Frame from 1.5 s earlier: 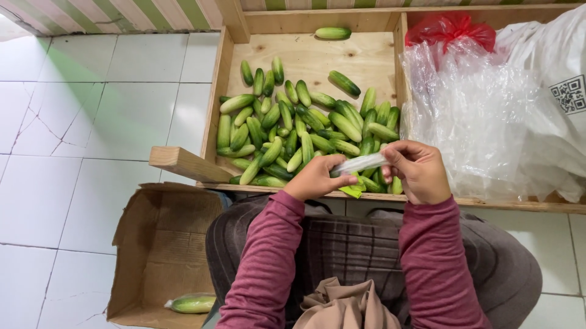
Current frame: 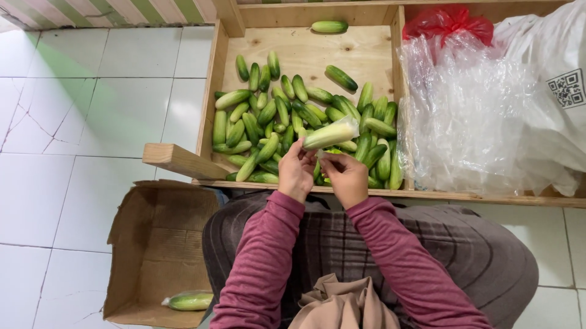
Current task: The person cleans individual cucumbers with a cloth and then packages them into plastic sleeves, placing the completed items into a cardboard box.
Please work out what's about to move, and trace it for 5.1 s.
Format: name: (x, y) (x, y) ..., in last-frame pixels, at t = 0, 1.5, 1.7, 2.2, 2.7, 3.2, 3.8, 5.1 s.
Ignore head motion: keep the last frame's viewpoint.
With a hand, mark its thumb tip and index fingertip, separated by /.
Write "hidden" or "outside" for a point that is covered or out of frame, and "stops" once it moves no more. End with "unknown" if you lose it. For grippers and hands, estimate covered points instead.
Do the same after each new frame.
cucumber in clear plastic sleeve: (330, 135) (330, 166) (333, 169) (335, 164) (337, 167) (339, 175) (335, 179) (340, 178)
left hand: (304, 137)/(305, 143) (334, 148)/(332, 145) (344, 153)/(340, 146) (348, 157)/(339, 148) (341, 159)/(335, 154) (340, 156)/(337, 152) (343, 155)/(341, 147) (349, 164)/(349, 156)
right hand: (322, 159)/(324, 156) (340, 147)/(340, 148) (348, 145)/(348, 145) (354, 142)/(350, 140) (343, 154)/(342, 137) (341, 154)/(342, 143) (349, 151)/(346, 145) (352, 152)/(350, 155)

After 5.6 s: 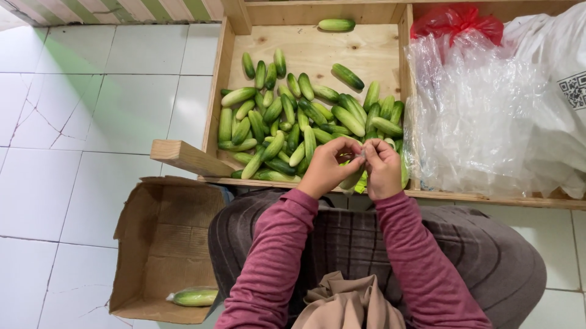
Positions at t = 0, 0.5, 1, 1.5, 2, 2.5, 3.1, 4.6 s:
cucumber in clear plastic sleeve: (353, 175) (352, 180) (336, 158) (319, 167) (246, 195) (151, 267) (194, 286) (198, 290)
left hand: (363, 159)/(360, 152) (360, 160)/(358, 149) (318, 129)/(314, 127) (305, 138)/(302, 132) (223, 185)/(217, 170) (209, 297)/(202, 296) (206, 311)/(206, 309) (202, 253)/(198, 244)
right hand: (367, 144)/(363, 147) (368, 144)/(365, 147) (349, 153)/(341, 147) (327, 171)/(329, 162) (249, 215)/(260, 188) (155, 275)/(157, 260) (202, 287)/(203, 275) (247, 239)/(238, 225)

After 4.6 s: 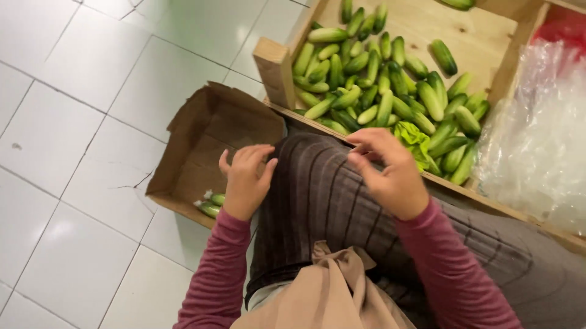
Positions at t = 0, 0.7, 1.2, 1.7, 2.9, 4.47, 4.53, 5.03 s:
lime green cloth: (414, 143) (407, 140) (405, 144) (400, 146) (402, 145) (471, 131) (470, 133) (448, 128)
pale green cucumber: (346, 98) (346, 98) (343, 98) (340, 97) (408, 74) (457, 142) (454, 143) hidden
left hand: (275, 161)/(273, 152) (375, 110)/(371, 109) (362, 100)/(358, 81) (343, 88)/(336, 84) (382, 56)/(378, 56) (441, 134)/(442, 146) (438, 134)/(440, 147) (423, 135)/(437, 128)
right hand: (350, 155)/(347, 138) (396, 155)/(413, 138) (398, 156)/(407, 153) (397, 155)/(403, 153) (401, 153)/(408, 152) (473, 131)/(525, 115) (479, 130)/(518, 115) (446, 130)/(474, 100)

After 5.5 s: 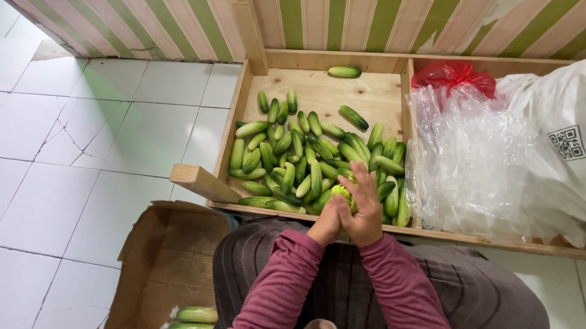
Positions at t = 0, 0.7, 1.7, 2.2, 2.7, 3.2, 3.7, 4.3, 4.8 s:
lime green cloth: (342, 194) (332, 196) (339, 192) (333, 197) (357, 200) (329, 204) (339, 205) (348, 200) (338, 200)
left hand: (347, 194)/(356, 189) (326, 177)/(336, 175) (328, 178)/(334, 181) (325, 179)/(331, 182) (352, 185)/(358, 195) (316, 176)/(322, 178) (331, 181)/(337, 185) (339, 182)/(345, 189) (324, 177)/(330, 185)
right hand: (337, 195)/(338, 176) (321, 205)/(332, 174) (333, 197)/(343, 168) (328, 202)/(333, 175) (359, 183)/(368, 168) (322, 206)/(334, 174) (338, 192)/(347, 170) (350, 186)/(357, 173) (339, 194)/(342, 172)

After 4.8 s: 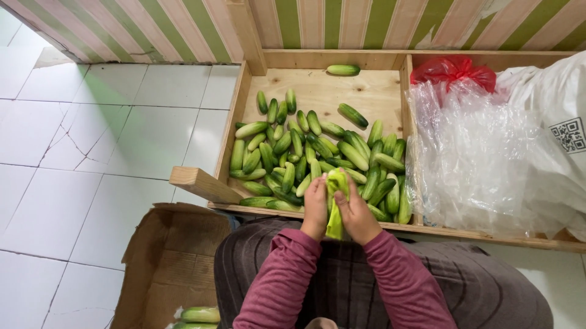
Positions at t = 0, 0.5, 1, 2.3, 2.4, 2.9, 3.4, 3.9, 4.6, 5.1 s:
lime green cloth: (336, 197) (326, 207) (343, 197) (355, 193) (343, 193) (353, 194) (330, 198) (350, 195) (337, 191) (325, 198)
pale green cucumber: hidden (316, 186) hidden (351, 190) (335, 195) (330, 188) (326, 183) (330, 182) (335, 181) (323, 182)
left hand: (323, 174)/(329, 183) (307, 174)/(314, 177) (337, 178)/(342, 184) (347, 183)/(352, 182) (335, 178)/(339, 177) (350, 181)/(353, 188) (319, 171)/(324, 175) (345, 180)/(349, 184) (328, 174)/(333, 178) (315, 172)/(318, 175)
right hand: (337, 191)/(340, 168) (325, 200)/(328, 173) (343, 186)/(351, 172) (363, 177)/(365, 176) (345, 183)/(347, 179) (357, 181)/(364, 172) (326, 203)/(335, 171) (357, 183)/(359, 172) (336, 190)/(340, 167) (320, 208)/(321, 178)

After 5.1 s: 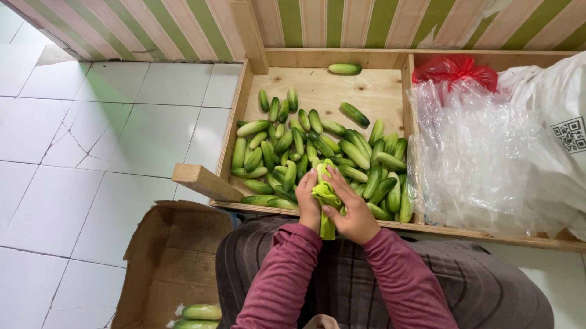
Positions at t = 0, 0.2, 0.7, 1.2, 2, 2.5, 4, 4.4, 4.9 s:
lime green cloth: (325, 196) (327, 194) (337, 196) (346, 197) (348, 195) (330, 203) (342, 184) (327, 195) (341, 187)
pale green cucumber: (323, 180) (326, 179) hidden hidden hidden (325, 181) (334, 191) (320, 181) (333, 194)
left hand: (315, 170)/(318, 173) (317, 170)/(320, 171) (327, 175)/(330, 176) (342, 179)/(346, 181) (344, 182)/(346, 188) (319, 174)/(324, 177) (328, 177)/(334, 181) (309, 175)/(315, 178) (332, 178)/(338, 181)
right hand: (320, 205)/(321, 175) (322, 200)/(325, 171) (329, 195)/(342, 167) (346, 182)/(349, 170) (350, 182)/(357, 180) (319, 210)/(337, 186) (341, 187)/(352, 161) (326, 201)/(327, 175) (340, 189)/(347, 168)

